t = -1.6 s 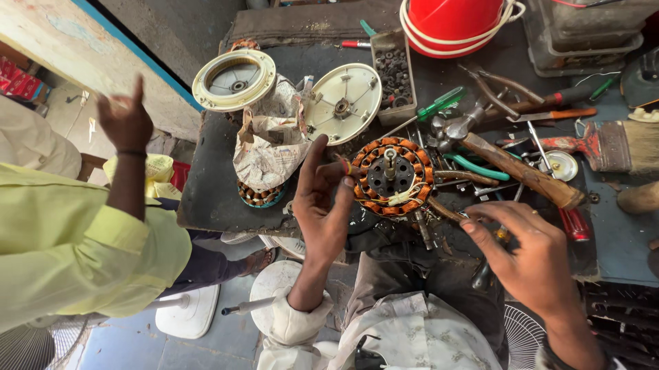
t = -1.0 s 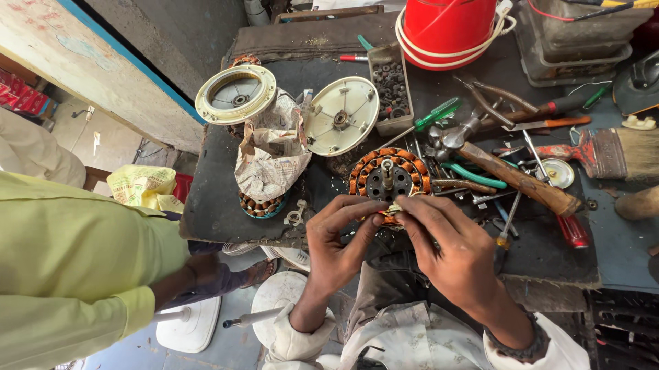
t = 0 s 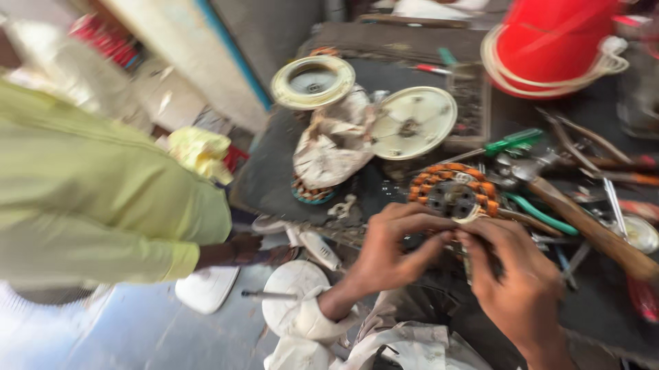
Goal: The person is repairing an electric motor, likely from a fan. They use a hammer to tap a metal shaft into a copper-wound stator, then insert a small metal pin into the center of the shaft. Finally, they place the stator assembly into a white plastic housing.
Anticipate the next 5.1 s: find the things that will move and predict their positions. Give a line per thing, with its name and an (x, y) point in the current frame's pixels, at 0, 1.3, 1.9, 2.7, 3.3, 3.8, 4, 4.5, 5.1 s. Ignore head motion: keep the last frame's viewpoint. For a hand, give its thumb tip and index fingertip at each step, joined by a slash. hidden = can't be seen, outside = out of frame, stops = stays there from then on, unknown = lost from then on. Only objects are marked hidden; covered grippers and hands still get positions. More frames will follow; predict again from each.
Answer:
left hand: (444, 240)/(451, 225) (441, 216)/(454, 203) (443, 215)/(450, 205) (437, 224)/(443, 211) (435, 239)/(461, 224) (439, 237)/(460, 228) (442, 239)/(462, 231) (437, 236)/(454, 230) (459, 254)/(480, 246)
right hand: (466, 234)/(471, 223) (461, 245)/(462, 240) (421, 278)/(413, 283) (418, 291)/(418, 281) (471, 238)/(473, 226) (466, 242)/(470, 228) (469, 247)/(470, 236) (467, 253)/(465, 243) (488, 270)/(476, 265)

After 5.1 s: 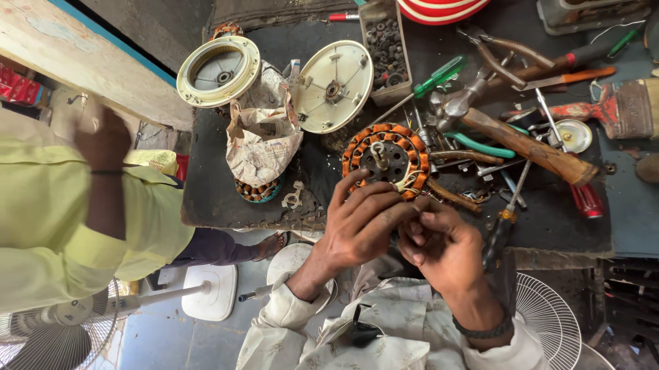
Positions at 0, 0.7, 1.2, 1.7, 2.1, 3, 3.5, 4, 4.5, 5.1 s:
copper-wound stator with shaft: (385, 163) (391, 175) (383, 161) (374, 159) (381, 158) (369, 164) (371, 169) (374, 170) (364, 167) (371, 161)
black and yellow handled screwdriver: (507, 217) (507, 217) (507, 217) (507, 217) (507, 217) (500, 203) (534, 176) (525, 172) (522, 160) (522, 160)
left hand: (395, 215)/(408, 203) (397, 218)/(405, 205) (383, 215)/(386, 195) (377, 205)/(375, 190) (386, 199)/(388, 185) (382, 201)/(377, 189) (339, 197)/(328, 191) (340, 202)/(336, 191) (357, 213)/(353, 201) (372, 208)/(379, 189)
right hand: (431, 219)/(420, 216) (424, 215)/(420, 205) (398, 208)/(407, 198) (393, 208)/(402, 197) (407, 205)/(406, 198) (473, 213)/(494, 198) (532, 199)/(528, 182) (515, 174)/(524, 165) (366, 207)/(361, 185) (405, 195)/(411, 188)

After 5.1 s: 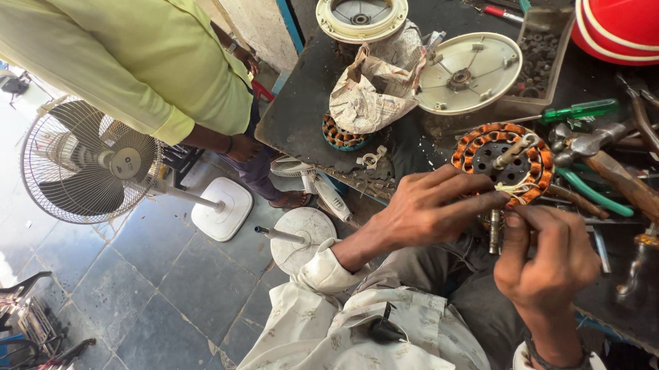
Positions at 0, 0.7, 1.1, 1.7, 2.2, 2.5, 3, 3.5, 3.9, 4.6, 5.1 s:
copper-wound stator with shaft: (501, 164) (516, 166) (519, 175) (514, 167) (513, 168) (515, 170) (513, 170) stops
left hand: (470, 210)/(501, 194) (469, 206)/(480, 176) (485, 220)/(485, 192) (500, 189)/(500, 179) (510, 145)/(521, 123) (507, 148)/(524, 133) (504, 150)/(521, 134) (505, 145)/(520, 133) (505, 145)/(518, 133) (500, 140)/(511, 130) (502, 141)/(511, 132)
right hand: (518, 214)/(526, 210) (506, 212)/(504, 192) (558, 207)/(560, 194) (511, 212)/(519, 203) (517, 198)/(535, 201) (520, 187)/(536, 191) (508, 183)/(521, 182) (512, 183)/(520, 177) (513, 191)/(515, 181) (509, 172)/(522, 164) (506, 187)/(517, 184)

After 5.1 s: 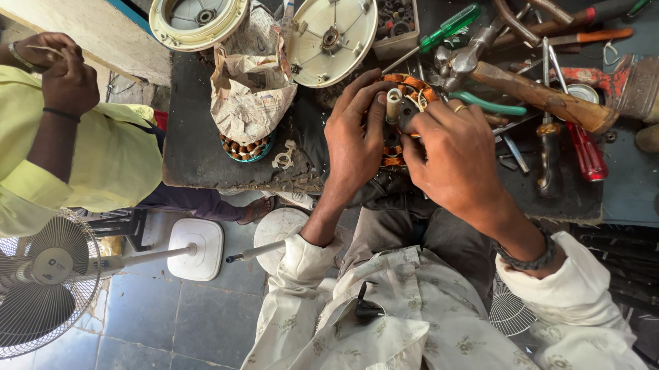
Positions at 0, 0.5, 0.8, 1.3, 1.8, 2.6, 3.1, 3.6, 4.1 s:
left hand: (380, 97)/(386, 84) (381, 100)/(388, 84) (379, 96)/(385, 82) (379, 95)/(385, 81) (375, 97)/(382, 74) (376, 101)/(387, 78) (377, 105)/(387, 84) (378, 107)/(387, 86) (378, 113)/(388, 87)
right hand: (406, 140)/(413, 133) (402, 124)/(409, 118) (400, 136)/(412, 110) (401, 124)/(407, 116) (401, 137)/(410, 129) (404, 140)/(412, 127) (400, 127)/(407, 113) (404, 133)/(409, 119) (403, 123)/(413, 109)

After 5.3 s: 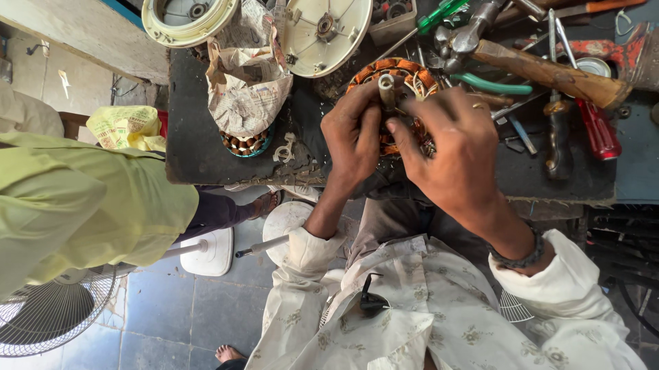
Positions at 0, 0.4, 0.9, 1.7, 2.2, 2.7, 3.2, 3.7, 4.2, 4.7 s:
left hand: (373, 105)/(386, 81) (374, 106)/(388, 81) (374, 106)/(387, 80) (372, 103)/(385, 78) (387, 103)/(400, 74) (402, 99)/(408, 72) (398, 96)/(400, 68) (394, 102)/(398, 72) (397, 94)/(404, 70) (396, 90)/(402, 67)
right hand: (396, 127)/(407, 108) (406, 125)/(410, 112) (402, 117)/(411, 102) (402, 114)/(408, 101) (401, 113)/(409, 103) (408, 123)/(419, 112) (405, 113)/(416, 104) (405, 115)/(412, 95) (401, 111)/(415, 87) (401, 118)/(411, 95)

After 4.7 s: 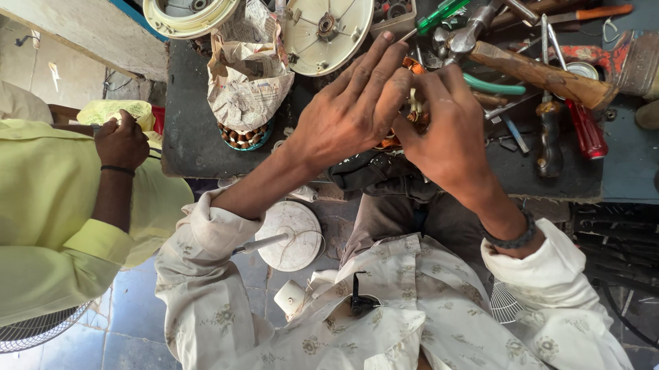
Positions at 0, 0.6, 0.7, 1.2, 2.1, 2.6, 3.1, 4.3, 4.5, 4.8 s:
copper-wound stator with shaft: (395, 102) (391, 104) (393, 102) (388, 104) (387, 102) (386, 101) (385, 102) (475, 151) (478, 153) (486, 150)
hollow metal cylinder: hidden hidden hidden hidden hidden hidden hidden (387, 41) outside outside
left hand: (391, 88)/(397, 65) (393, 90)/(395, 57) (388, 92)/(392, 56) (376, 75)/(373, 60) (359, 69)/(356, 61) (388, 93)/(382, 64) (381, 87)/(379, 68) (427, 52)/(388, 20) outside outside
right hand: (396, 116)/(406, 94) (394, 118)/(402, 101) (392, 110)/(401, 96) (390, 113)/(398, 101) (393, 119)/(401, 106) (405, 119)/(414, 94) (463, 146)/(470, 131) (491, 149)/(517, 110) (496, 149)/(522, 111) (505, 145)/(527, 108)

